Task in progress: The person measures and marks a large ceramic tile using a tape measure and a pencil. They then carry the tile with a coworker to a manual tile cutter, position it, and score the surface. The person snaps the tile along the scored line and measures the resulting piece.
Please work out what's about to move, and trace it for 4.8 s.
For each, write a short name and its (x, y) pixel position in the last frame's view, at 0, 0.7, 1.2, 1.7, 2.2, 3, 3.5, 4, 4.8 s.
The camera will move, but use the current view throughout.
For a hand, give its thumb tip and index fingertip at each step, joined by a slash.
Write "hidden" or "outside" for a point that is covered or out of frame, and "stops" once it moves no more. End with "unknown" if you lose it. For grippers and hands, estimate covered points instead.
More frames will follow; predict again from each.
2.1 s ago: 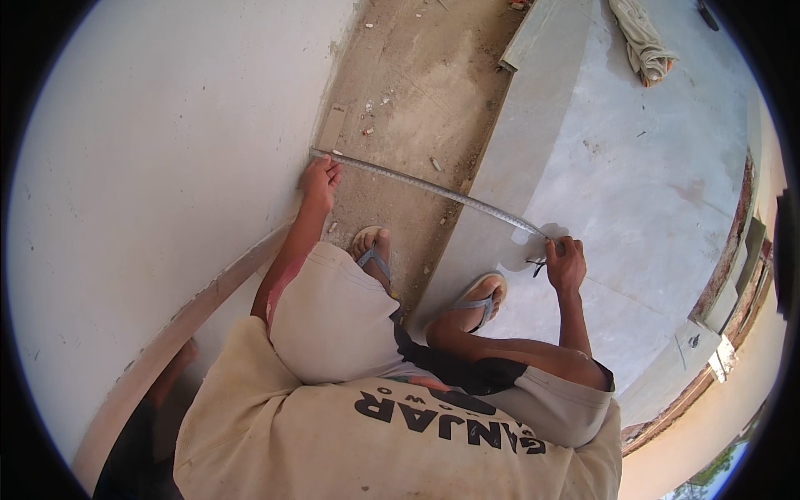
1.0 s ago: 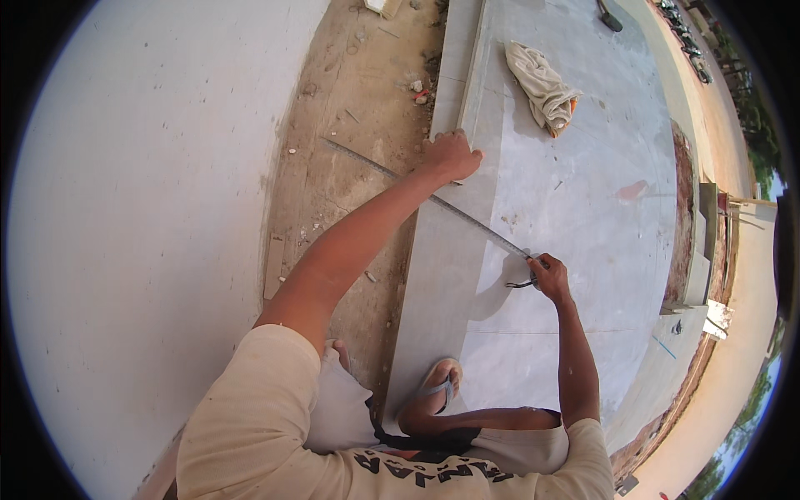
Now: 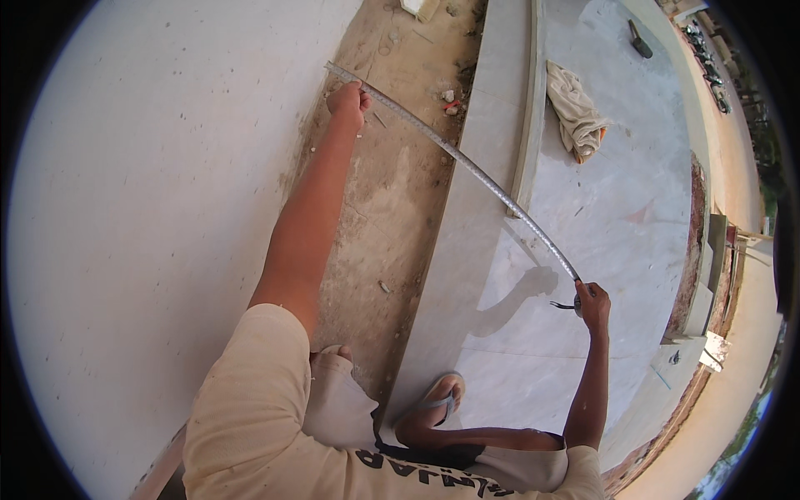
tape measure with wrist strap: (581, 300) (559, 296) (548, 290) (546, 288) (583, 353) hidden hidden hidden hidden
left hand: (363, 82)/(362, 85) (363, 67)/(362, 69) (363, 67)/(363, 69) (363, 68)/(364, 69) (372, 82)/(373, 86) outside unknown
right hand: (579, 281)/(583, 295) (564, 269)/(560, 286) (552, 261)/(551, 282) (551, 260)/(550, 281) (583, 322)/(573, 337) unknown

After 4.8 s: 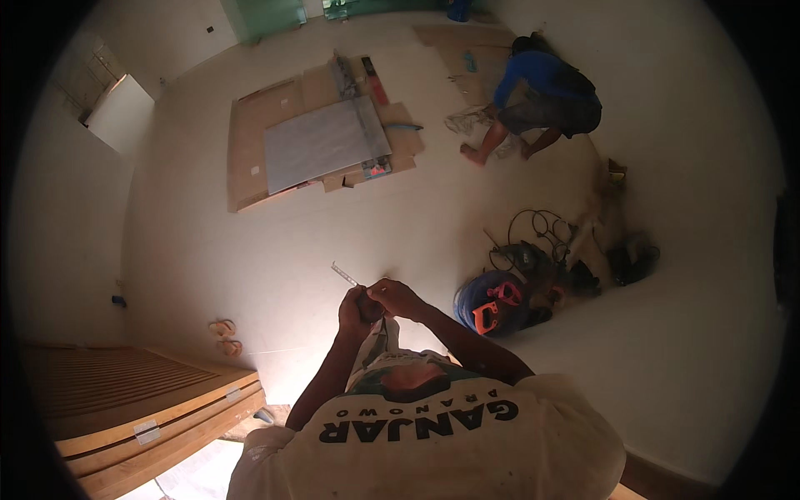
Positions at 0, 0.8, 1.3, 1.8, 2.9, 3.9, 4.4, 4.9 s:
tape measure with wrist strap: (369, 305) (409, 154) (412, 107) (409, 73) (436, 42) (390, 121) (386, 122) (382, 123)
left hand: (359, 288)/(368, 288) (400, 141)/(406, 144) (405, 99)/(409, 100) (400, 69)/(404, 70) (427, 44)/(428, 43) (383, 124)/(384, 123) (378, 124)/(379, 124) (376, 125)/(377, 125)
right hand: (370, 291)/(375, 296) (473, 144)/(472, 151) (466, 66)/(466, 70) (453, 52)/(453, 56) (415, 29)/(417, 29) (365, 86)/(361, 86) (365, 84)/(364, 83) (364, 102)/(364, 104)

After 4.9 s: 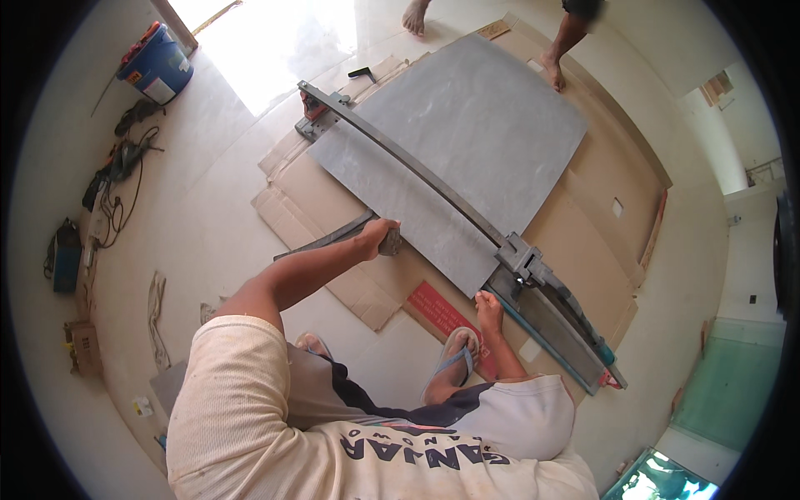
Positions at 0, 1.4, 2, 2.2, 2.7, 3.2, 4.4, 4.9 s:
tape measure with wrist strap: (390, 241) (368, 264) (333, 305) (331, 307) (329, 309) (323, 299) (310, 290) (295, 309)
large gray ceramic tile: (455, 159) (443, 167) (410, 195) (406, 201) (403, 204) (393, 201) (407, 205) (402, 215)
short thin pencil: hidden (462, 308) (429, 347) (424, 351) (428, 340) (398, 249) hidden hidden
left hand: (399, 223)/(397, 229) (377, 243)/(381, 253) (339, 285)/(341, 293) (336, 289)/(334, 293) (336, 290)/(335, 297) (332, 276)/(333, 283) (317, 268)/(316, 274) (301, 287)/(301, 293)
right hand: (479, 294)/(478, 293) (453, 313)/(455, 322) (423, 355)/(422, 363) (420, 362)/(418, 369) (425, 348)/(423, 354) (400, 254)/(409, 263) (464, 304)/(472, 313) (463, 325)/(465, 334)

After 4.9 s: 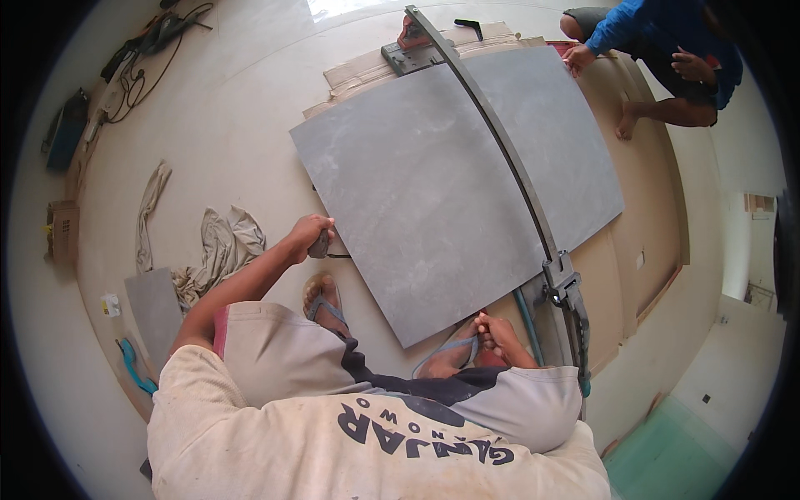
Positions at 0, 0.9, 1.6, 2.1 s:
tape measure with wrist strap: (319, 244) (365, 171) (270, 150) (276, 148)
short thin pencil: hidden (380, 156) (445, 78) (439, 67)
left hand: (333, 221)/(330, 227) (380, 184)/(368, 143) (276, 144)/(276, 145) (286, 142)/(288, 145)
right hand: (482, 314)/(480, 323) (371, 166)/(378, 171) (436, 80)/(439, 82) (435, 72)/(437, 70)

